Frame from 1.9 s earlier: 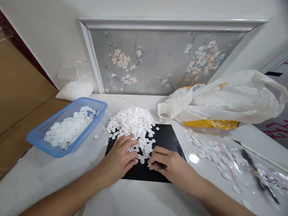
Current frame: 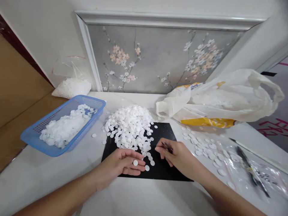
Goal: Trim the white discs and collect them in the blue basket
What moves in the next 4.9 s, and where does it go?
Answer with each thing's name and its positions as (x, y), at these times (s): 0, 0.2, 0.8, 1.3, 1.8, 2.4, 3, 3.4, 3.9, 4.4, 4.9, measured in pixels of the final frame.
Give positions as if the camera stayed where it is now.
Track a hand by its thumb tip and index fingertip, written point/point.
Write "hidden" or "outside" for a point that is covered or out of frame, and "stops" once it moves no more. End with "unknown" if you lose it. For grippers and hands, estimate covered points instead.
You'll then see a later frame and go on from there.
metal thread snips: (168, 148) (167, 151) (161, 159) (159, 159) (156, 165) (168, 155) (163, 153) (152, 157) (151, 158) (150, 158) (150, 156)
left hand: (140, 156)/(144, 159) (141, 157)/(144, 159) (140, 155)/(136, 161) (139, 152)/(136, 157) (148, 159)/(145, 158) (147, 155)/(143, 158) (155, 164)/(148, 166) (148, 153)/(148, 152) (149, 157)/(151, 159) (149, 157)/(151, 161) (148, 156)/(149, 159)
right hand: (156, 148)/(159, 154) (157, 150)/(154, 155) (153, 165)/(150, 166) (153, 169)/(153, 171) (149, 165)/(147, 169) (153, 156)/(152, 160) (152, 157)/(156, 158) (158, 150)/(149, 144) (156, 160)/(146, 151) (155, 161)/(146, 151) (156, 156)/(147, 149)

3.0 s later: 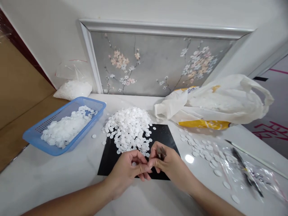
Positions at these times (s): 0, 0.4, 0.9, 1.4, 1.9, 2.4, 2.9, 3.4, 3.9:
metal thread snips: (161, 153) (151, 157) (149, 158) (149, 158) (149, 156) (163, 149) (158, 153) (155, 152) (160, 144)
left hand: (154, 164)/(147, 166) (147, 153)/(147, 152) (148, 156)/(149, 159) (148, 157)/(149, 160) (147, 155)/(148, 159) (136, 145)/(143, 153) (140, 151)/(142, 156) (142, 155)/(141, 157) (144, 149)/(138, 157)
right hand: (150, 157)/(155, 158) (156, 150)/(148, 144) (154, 160)/(145, 151) (154, 160)/(145, 152) (154, 156)/(146, 149) (160, 148)/(161, 154) (155, 160)/(156, 161) (150, 154)/(152, 156) (152, 150)/(158, 153)

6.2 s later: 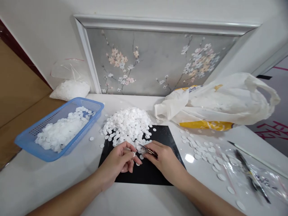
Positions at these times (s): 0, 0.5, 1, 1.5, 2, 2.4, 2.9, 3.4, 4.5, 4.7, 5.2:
metal thread snips: (149, 151) (152, 148) (150, 152) (150, 156) (153, 154) (157, 158) (152, 158) (158, 154) (155, 152) (152, 152) (152, 147)
small white disc: (147, 155) (143, 155) (140, 158) (140, 160) (141, 160) (140, 158) (140, 161) (139, 158) (139, 159) hidden hidden
left hand: (135, 151)/(135, 152) (135, 145)/(138, 155) (141, 156)/(137, 156) (141, 155)/(139, 154) (143, 157)/(141, 154) (140, 154)/(141, 153) (141, 156)/(140, 155) (141, 154)/(140, 153) (140, 158)/(140, 159) (135, 156)/(139, 162) (123, 137)/(122, 151)
right hand: (146, 152)/(145, 155) (144, 150)/(148, 158) (141, 155)/(141, 158) (141, 158)/(142, 160) (142, 157)/(143, 160) (147, 149)/(147, 158) (140, 160)/(145, 164) (146, 154)/(150, 156) (146, 149)/(148, 162) (141, 153)/(145, 163) (138, 145)/(134, 149)

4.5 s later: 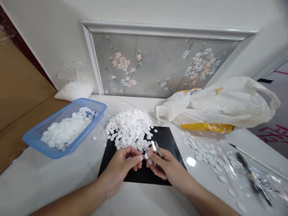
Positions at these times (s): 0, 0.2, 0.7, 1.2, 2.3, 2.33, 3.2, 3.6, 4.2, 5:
metal thread snips: (157, 151) (154, 151) (154, 146) hidden (152, 153) (153, 153) (164, 153) (159, 157) (146, 157) (150, 155)
small white disc: hidden hidden hidden (139, 170) (137, 166) (137, 166) (138, 155) stops
left hand: (141, 157)/(142, 158) (137, 155)/(141, 161) (126, 137)/(124, 150) (138, 167)/(136, 168) (140, 164)/(138, 166) (140, 166)/(139, 166) (140, 152)/(139, 155) (140, 154)/(139, 157) (141, 155)/(139, 158) (140, 155)/(141, 156)
right hand: (148, 149)/(150, 162) (143, 152)/(147, 162) (140, 144)/(136, 148) (146, 164)/(142, 169) (145, 158)/(147, 158) (146, 158)/(147, 159) (154, 152)/(154, 155) (154, 147)/(146, 155) (150, 158)/(144, 160) (149, 153)/(147, 159)

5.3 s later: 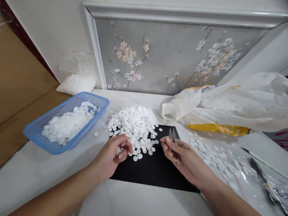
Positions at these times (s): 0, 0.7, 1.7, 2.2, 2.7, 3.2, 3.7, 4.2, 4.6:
metal thread snips: (174, 144) (157, 151) (161, 150) (168, 146) (170, 140) (162, 147) (158, 149) (160, 142) (155, 142)
left hand: (129, 137)/(125, 147) (141, 156)/(141, 155) (128, 134)/(121, 147) (134, 157)/(135, 160) (132, 163)/(132, 158) (134, 159)/(133, 161) (128, 144)/(126, 143) (134, 151)/(135, 157) (135, 147)/(132, 154)
right hand: (166, 138)/(163, 143) (152, 150)/(155, 156) (155, 148)/(160, 156) (159, 150)/(161, 156) (162, 147)/(163, 147) (156, 151)/(159, 153) (152, 151)/(154, 154) (151, 145)/(152, 147) (150, 147)/(153, 150)

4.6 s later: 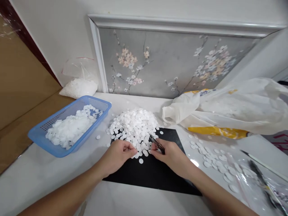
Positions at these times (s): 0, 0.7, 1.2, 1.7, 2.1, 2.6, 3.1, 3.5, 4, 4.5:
metal thread snips: (158, 145) (162, 155) (159, 147) (161, 145) (162, 143) (156, 154) (161, 142) (163, 141) (158, 147) (157, 145)
left hand: (138, 149)/(135, 157) (135, 144)/(131, 152) (135, 155)/(136, 153) (136, 157)/(136, 157) (137, 158)/(137, 157) (139, 153)/(134, 155) (142, 150)/(137, 155) (131, 150)/(127, 152) (145, 154)/(140, 157) (141, 151)/(138, 155)
right hand: (153, 150)/(156, 153) (155, 159)/(160, 161) (154, 149)/(154, 152) (155, 154)/(156, 154) (153, 147)/(156, 151) (150, 152)/(153, 160) (152, 149)/(154, 152) (153, 146)/(157, 148) (146, 154)/(151, 157) (146, 152)/(152, 158)

